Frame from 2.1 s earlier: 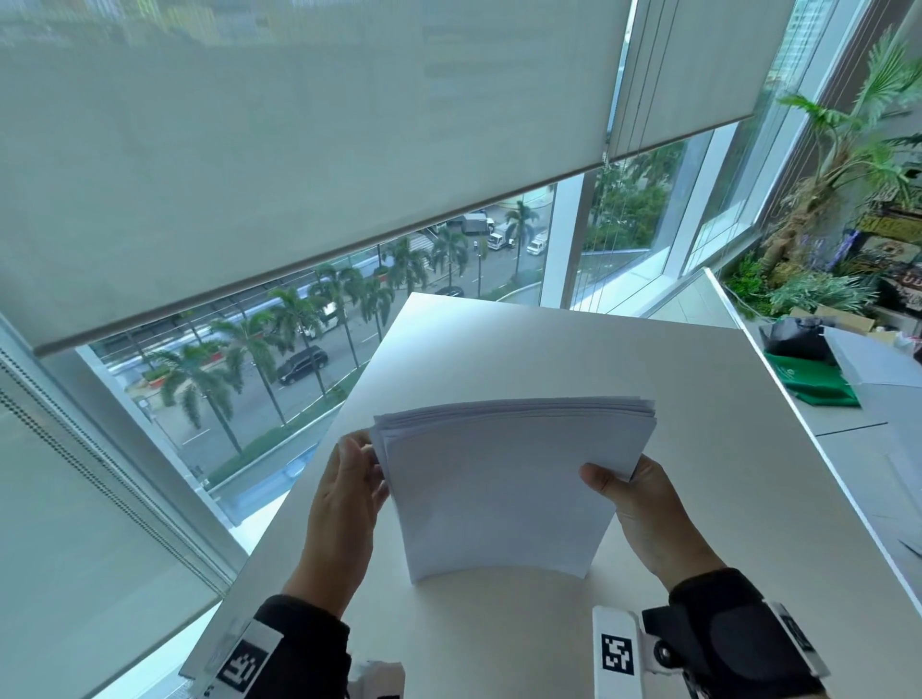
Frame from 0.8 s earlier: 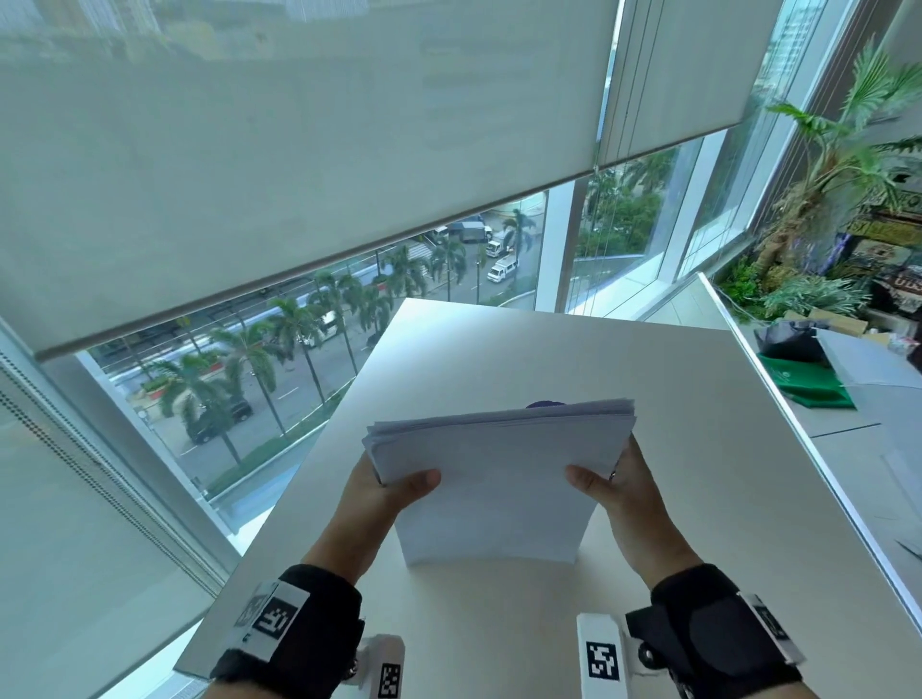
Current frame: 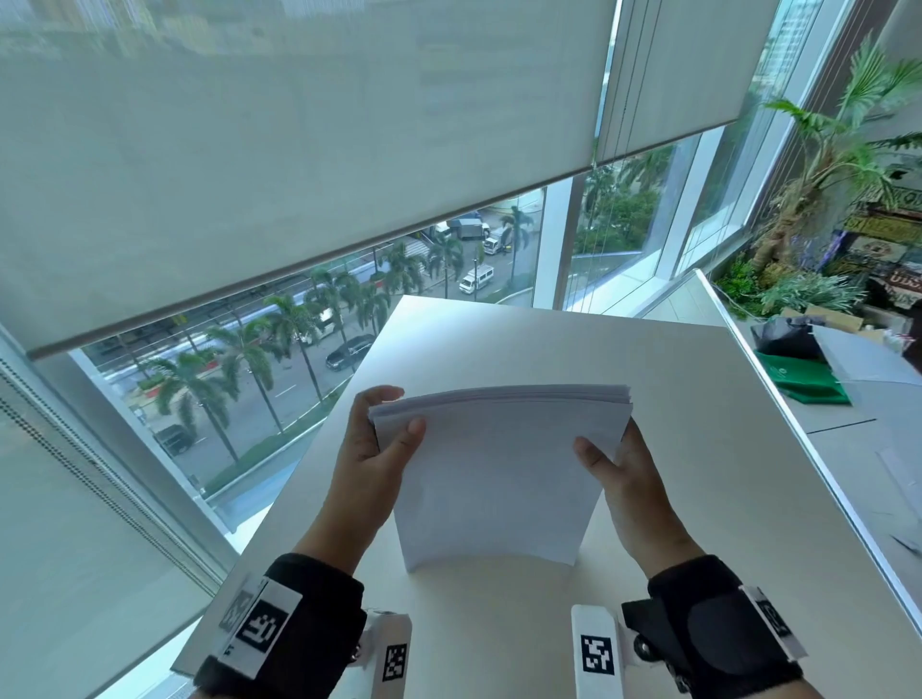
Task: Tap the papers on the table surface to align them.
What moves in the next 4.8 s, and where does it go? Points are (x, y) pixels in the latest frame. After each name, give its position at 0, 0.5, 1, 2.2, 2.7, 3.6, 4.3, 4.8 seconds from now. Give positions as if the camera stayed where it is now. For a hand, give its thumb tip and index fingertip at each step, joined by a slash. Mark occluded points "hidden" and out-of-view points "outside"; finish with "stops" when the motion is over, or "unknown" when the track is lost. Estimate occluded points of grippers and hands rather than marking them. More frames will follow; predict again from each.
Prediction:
stack of white papers: (497, 478) (493, 471) (492, 469) (492, 453) (478, 476) (439, 468) stops
left hand: (417, 423)/(405, 398) (420, 437)/(403, 393) (435, 477)/(436, 449) (426, 452)/(427, 434) (405, 452)/(410, 427) (371, 448)/(368, 423) (379, 458)/(388, 433) (386, 465)/(388, 437)
right hand: (572, 443)/(574, 408) (565, 452)/(572, 409) (569, 488)/(552, 440) (548, 439)/(552, 433) (546, 452)/(542, 433) (508, 406)/(526, 380) (512, 436)/(510, 354) (523, 419)/(535, 331)

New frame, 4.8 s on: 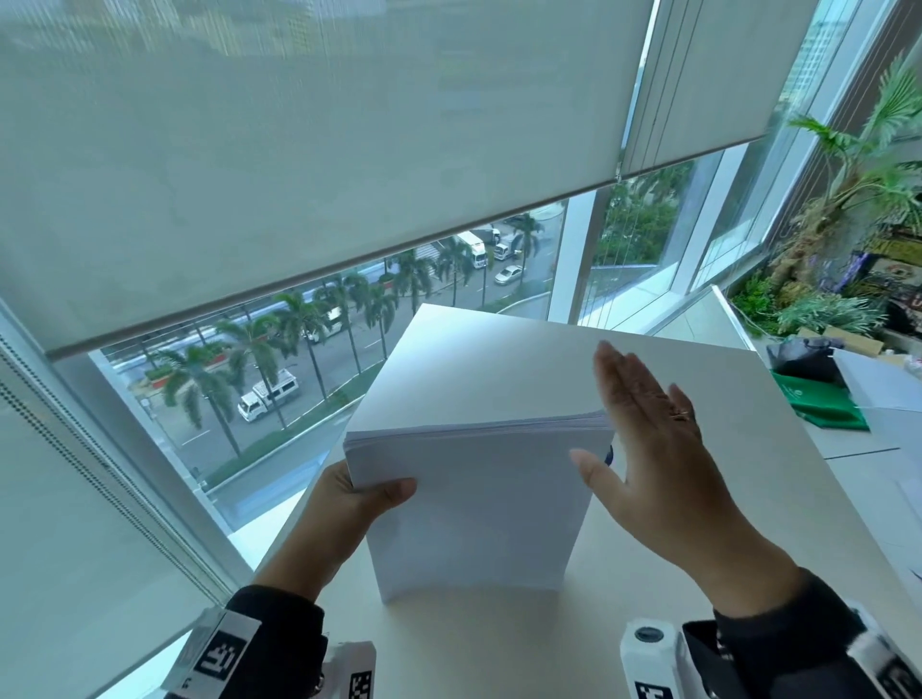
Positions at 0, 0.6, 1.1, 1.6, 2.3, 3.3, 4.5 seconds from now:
stack of white papers: (475, 507) (473, 510) (469, 508) (471, 508) (477, 508) (494, 511) (510, 515)
left hand: (419, 495)/(421, 465) (411, 495)/(420, 462) (412, 496)/(421, 469) (412, 493)/(420, 471) (418, 505)/(419, 467) (427, 493)/(432, 468) (492, 484)/(481, 382)
right hand: (570, 456)/(584, 361) (554, 454)/(570, 358) (471, 494)/(455, 397) (493, 472)/(472, 385) (586, 505)/(559, 438) (554, 494)/(556, 473) (579, 507)/(564, 476)

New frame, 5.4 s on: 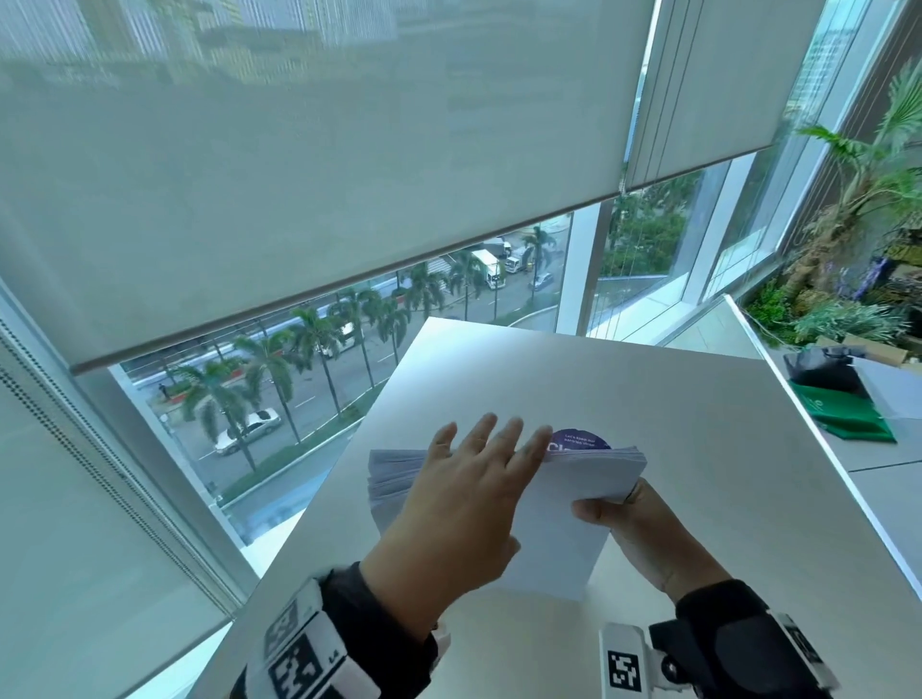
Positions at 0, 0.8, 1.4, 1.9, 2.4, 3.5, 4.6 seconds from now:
stack of white papers: (507, 519) (500, 510) (499, 519) (497, 530) (492, 531) (515, 476) (502, 528)
left hand: (531, 515)/(550, 400) (425, 485)/(428, 463) (414, 458)/(404, 467) (396, 455)/(402, 470) (370, 433)/(404, 457) (404, 503)/(410, 489) (371, 478)/(389, 500)
right hand: (570, 514)/(559, 478) (556, 523)/(553, 483) (553, 484)/(573, 457) (575, 475)/(565, 456) (525, 495)/(502, 482) (619, 496)/(609, 460) (623, 476)/(621, 483)

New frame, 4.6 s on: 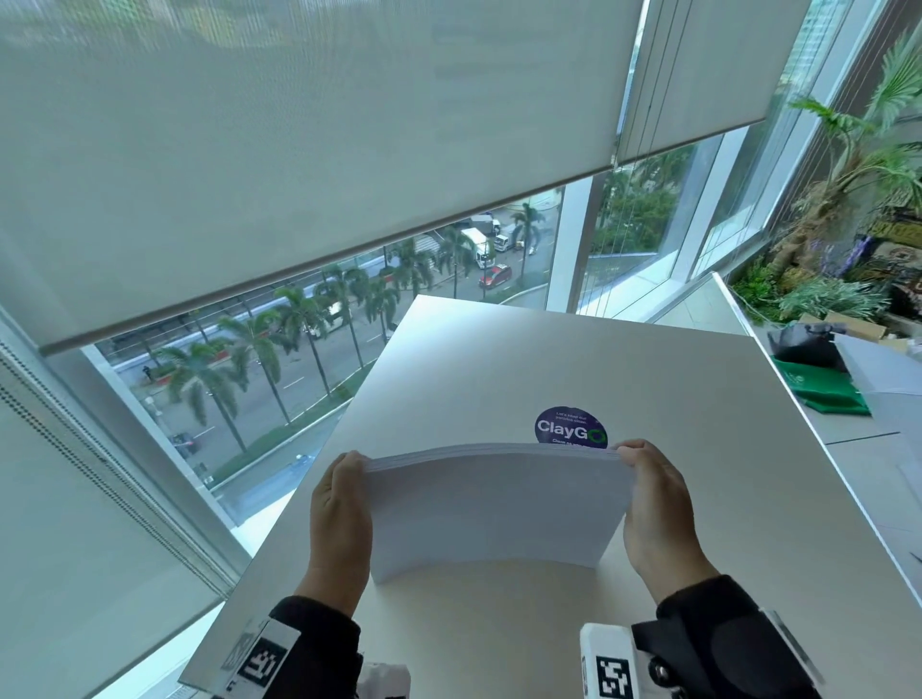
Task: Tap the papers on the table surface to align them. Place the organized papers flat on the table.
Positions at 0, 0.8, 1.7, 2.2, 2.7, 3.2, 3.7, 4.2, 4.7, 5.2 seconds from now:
stack of white papers: (496, 506) (491, 522) (502, 494) (500, 499) (544, 468) (567, 443) (565, 434) stops
left hand: (361, 459)/(380, 481) (417, 502)/(388, 487) (403, 508)/(398, 475) (399, 562)/(413, 544) (438, 492)/(448, 485) (477, 450)/(483, 450) (480, 447)/(478, 442) (507, 463)/(485, 423) (480, 458)/(486, 445) (483, 460)/(487, 444)
right hand: (616, 452)/(614, 460) (591, 486)/(596, 452) (601, 510)/(603, 479) (602, 556)/(589, 558) (646, 530)/(630, 523) (656, 489)/(645, 484) (650, 481)/(644, 472) (643, 476)/(647, 479) (663, 486)/(650, 479) (665, 497)/(661, 490)

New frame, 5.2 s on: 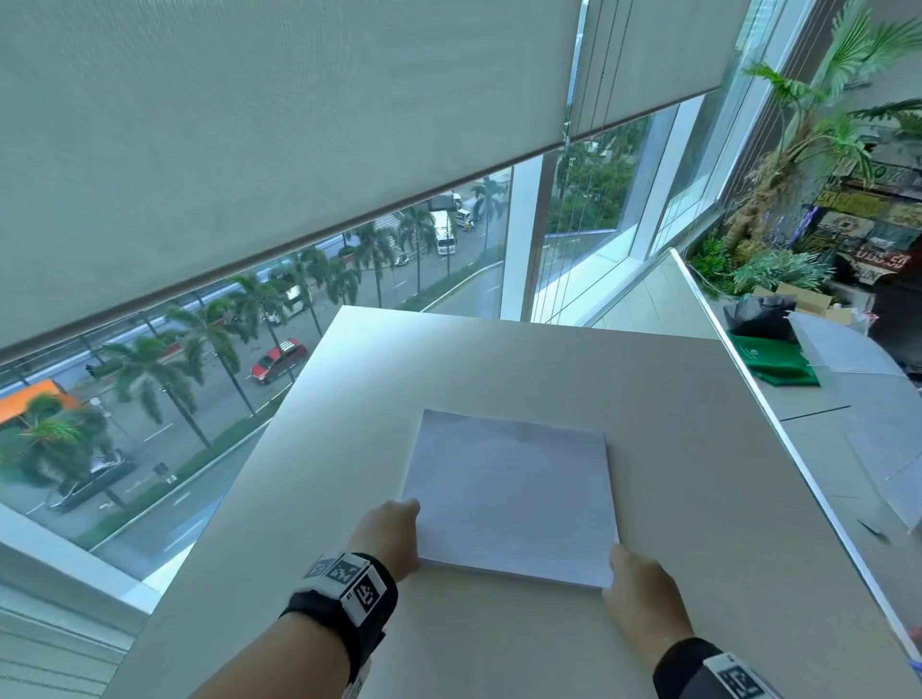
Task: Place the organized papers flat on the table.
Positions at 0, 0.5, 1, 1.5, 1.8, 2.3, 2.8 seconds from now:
left hand: (407, 545)/(411, 524) (425, 569)/(426, 478) (427, 564)/(425, 496) (427, 566)/(425, 497) (421, 559)/(421, 492) (408, 533)/(414, 528) (407, 551)/(412, 528)
right hand: (632, 580)/(628, 581) (605, 518)/(613, 520) (593, 476)/(598, 469) (593, 490)/(595, 487) (595, 567)/(602, 510) (629, 576)/(611, 565) (635, 576)/(613, 562)

